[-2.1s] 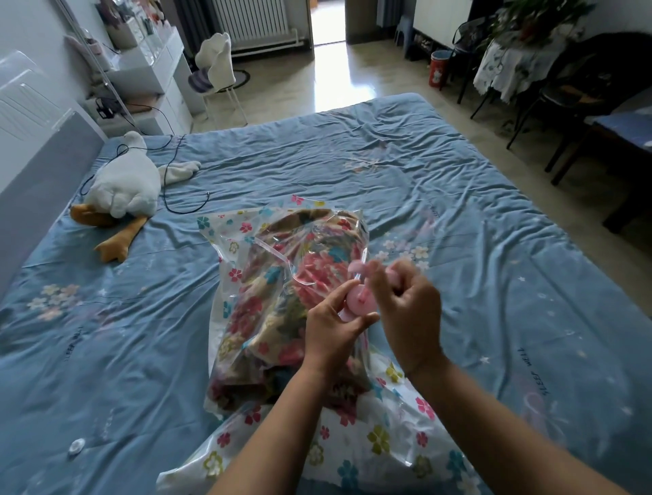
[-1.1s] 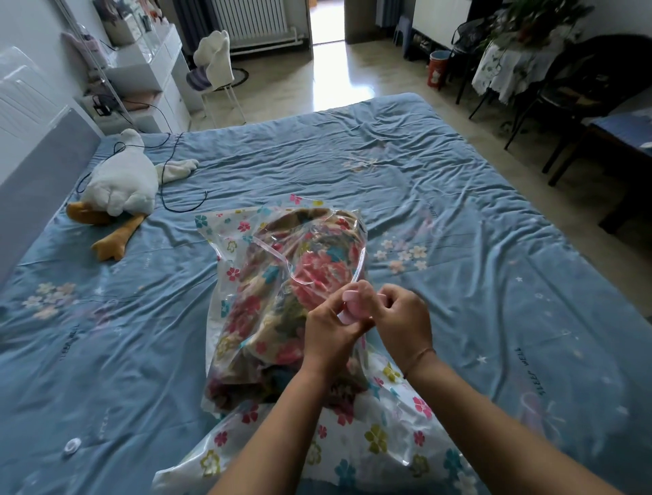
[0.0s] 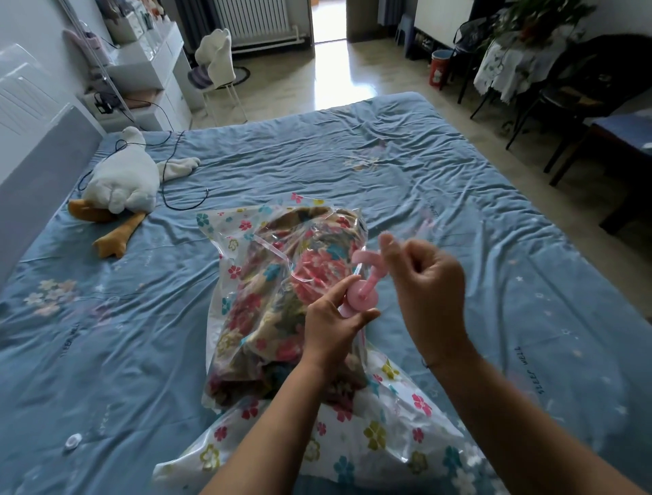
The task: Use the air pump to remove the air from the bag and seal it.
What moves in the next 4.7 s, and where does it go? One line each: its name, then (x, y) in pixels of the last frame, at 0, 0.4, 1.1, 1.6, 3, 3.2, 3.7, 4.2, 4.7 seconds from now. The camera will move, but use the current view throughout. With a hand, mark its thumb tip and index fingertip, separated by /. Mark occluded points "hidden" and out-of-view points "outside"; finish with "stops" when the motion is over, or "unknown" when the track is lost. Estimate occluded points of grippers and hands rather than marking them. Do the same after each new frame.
right hand: (386, 234)/(402, 278) (372, 252)/(395, 294) (374, 244)/(399, 285) (361, 262)/(391, 298) (365, 264)/(390, 302) (384, 237)/(402, 284) (407, 218)/(404, 267) (400, 217)/(415, 267) (405, 225)/(410, 276)

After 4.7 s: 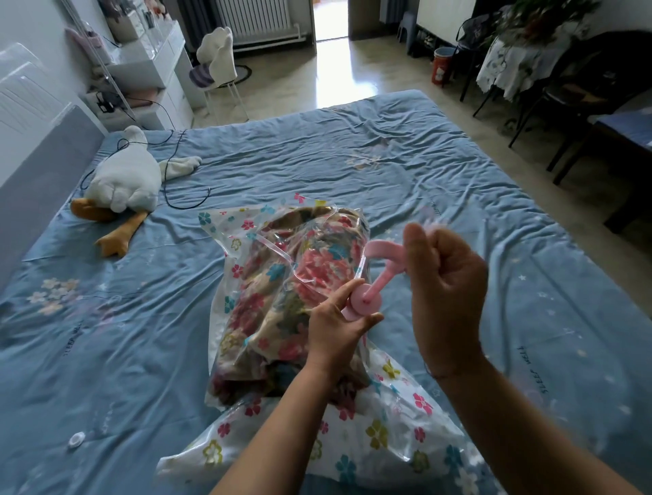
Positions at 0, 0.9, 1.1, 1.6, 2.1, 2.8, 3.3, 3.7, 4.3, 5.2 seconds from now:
pink hand air pump: (369, 292) (369, 292) (359, 307) (359, 304) (366, 302) (368, 296) (364, 298) (364, 293) (355, 306) (357, 307)
right hand: (409, 223)/(414, 276) (409, 220)/(414, 266) (367, 280)/(387, 312) (366, 270)/(388, 309) (377, 264)/(396, 306) (400, 238)/(408, 281) (382, 254)/(398, 296) (387, 240)/(404, 282) (359, 276)/(385, 310) (362, 276)/(387, 315)

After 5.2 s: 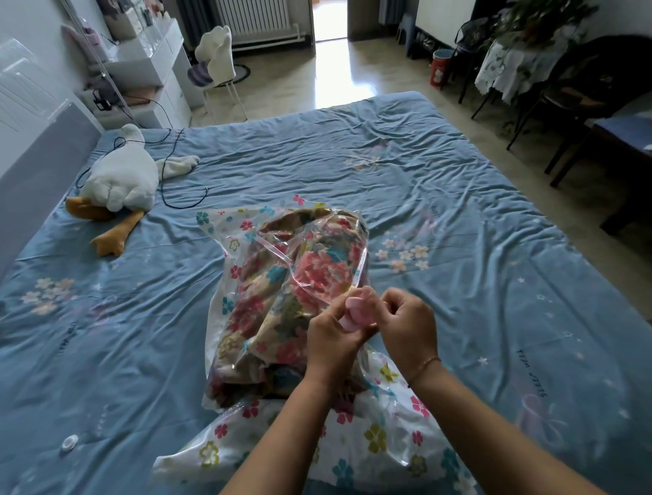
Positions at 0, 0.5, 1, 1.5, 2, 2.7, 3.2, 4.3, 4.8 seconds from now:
pink hand air pump: (357, 310) (358, 306) (358, 297) (360, 294) (362, 297) (354, 309) (357, 304) stops
left hand: (379, 322)/(364, 290) (376, 320)/(358, 288) (378, 313)/(354, 281) (379, 312)/(351, 278) (376, 315)/(350, 280) (373, 319)/(361, 288) (376, 319)/(359, 287) (375, 314)/(347, 281) (373, 318)/(352, 285)
right hand: (363, 279)/(388, 318) (364, 272)/(386, 311) (372, 248)/(395, 292) (392, 227)/(405, 275) (391, 224)/(413, 271) (355, 281)/(385, 315) (361, 271)/(390, 308) (375, 245)/(402, 287) (376, 261)/(395, 301)

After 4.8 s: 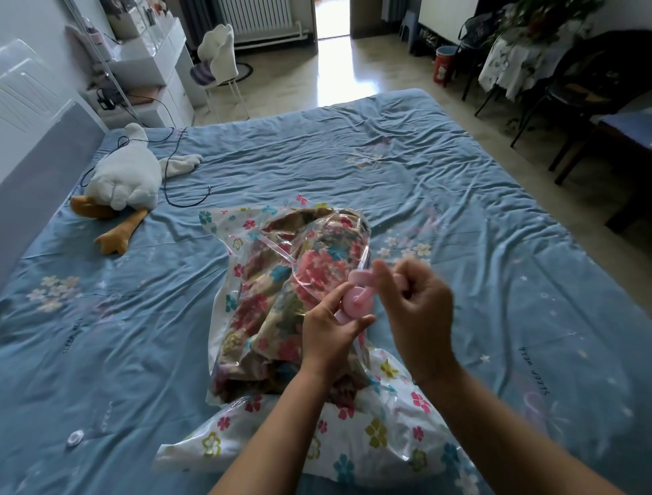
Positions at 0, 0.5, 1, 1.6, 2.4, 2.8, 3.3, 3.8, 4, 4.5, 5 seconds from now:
right hand: (377, 257)/(396, 297) (357, 271)/(382, 300) (362, 281)/(386, 312) (371, 239)/(395, 284) (358, 276)/(376, 310) (357, 274)/(380, 307) (355, 265)/(370, 300) (366, 244)/(383, 287) (365, 256)/(386, 288) (365, 277)/(381, 311) (354, 276)/(375, 311)

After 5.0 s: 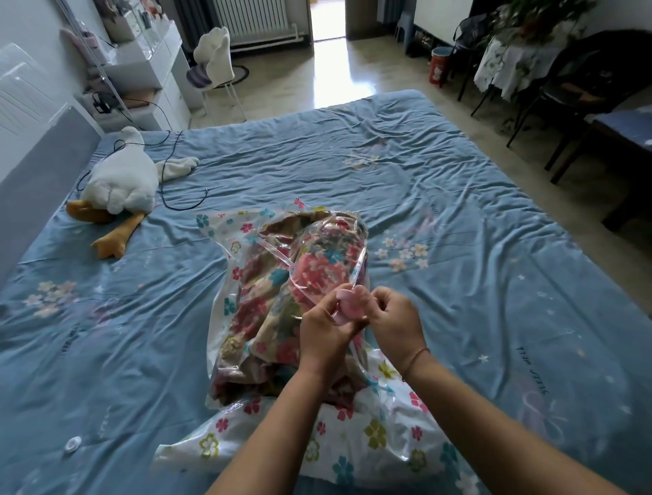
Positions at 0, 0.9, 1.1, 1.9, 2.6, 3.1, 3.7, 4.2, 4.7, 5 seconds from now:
left hand: (372, 312)/(355, 285) (372, 319)/(357, 289) (368, 313)/(342, 279) (369, 311)/(344, 278) (369, 318)/(349, 289) (364, 319)/(351, 291) (364, 313)/(340, 281) (362, 315)/(339, 282) (364, 316)/(341, 283) (365, 316)/(343, 285)
right hand: (350, 278)/(372, 312) (355, 284)/(377, 317) (389, 230)/(399, 279) (374, 245)/(376, 289) (357, 272)/(357, 309) (343, 284)/(369, 317) (364, 243)/(388, 288) (366, 239)/(393, 287) (355, 242)/(387, 279) (353, 247)/(381, 285)

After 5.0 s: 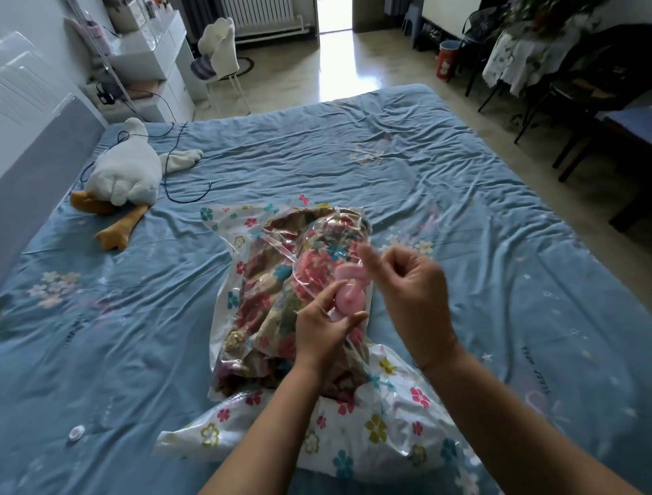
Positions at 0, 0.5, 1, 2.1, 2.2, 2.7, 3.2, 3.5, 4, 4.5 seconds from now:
pink hand air pump: (350, 295) (350, 294) (349, 295) (352, 309) (354, 297) (351, 296) (351, 297) (349, 304) (345, 302) (341, 298)
left hand: (370, 315)/(348, 282) (368, 313)/(345, 281) (364, 314)/(341, 281) (372, 320)/(358, 292) (374, 315)/(351, 284) (368, 317)/(347, 285) (366, 319)/(342, 284) (368, 321)/(351, 290) (364, 321)/(346, 292) (360, 317)/(340, 284)
right hand: (361, 244)/(389, 283) (366, 230)/(395, 276) (370, 228)/(393, 275) (353, 284)/(378, 315) (367, 255)/(382, 296) (375, 235)/(374, 274) (392, 226)/(375, 271) (354, 270)/(374, 309) (353, 261)/(379, 300) (352, 243)/(382, 282)

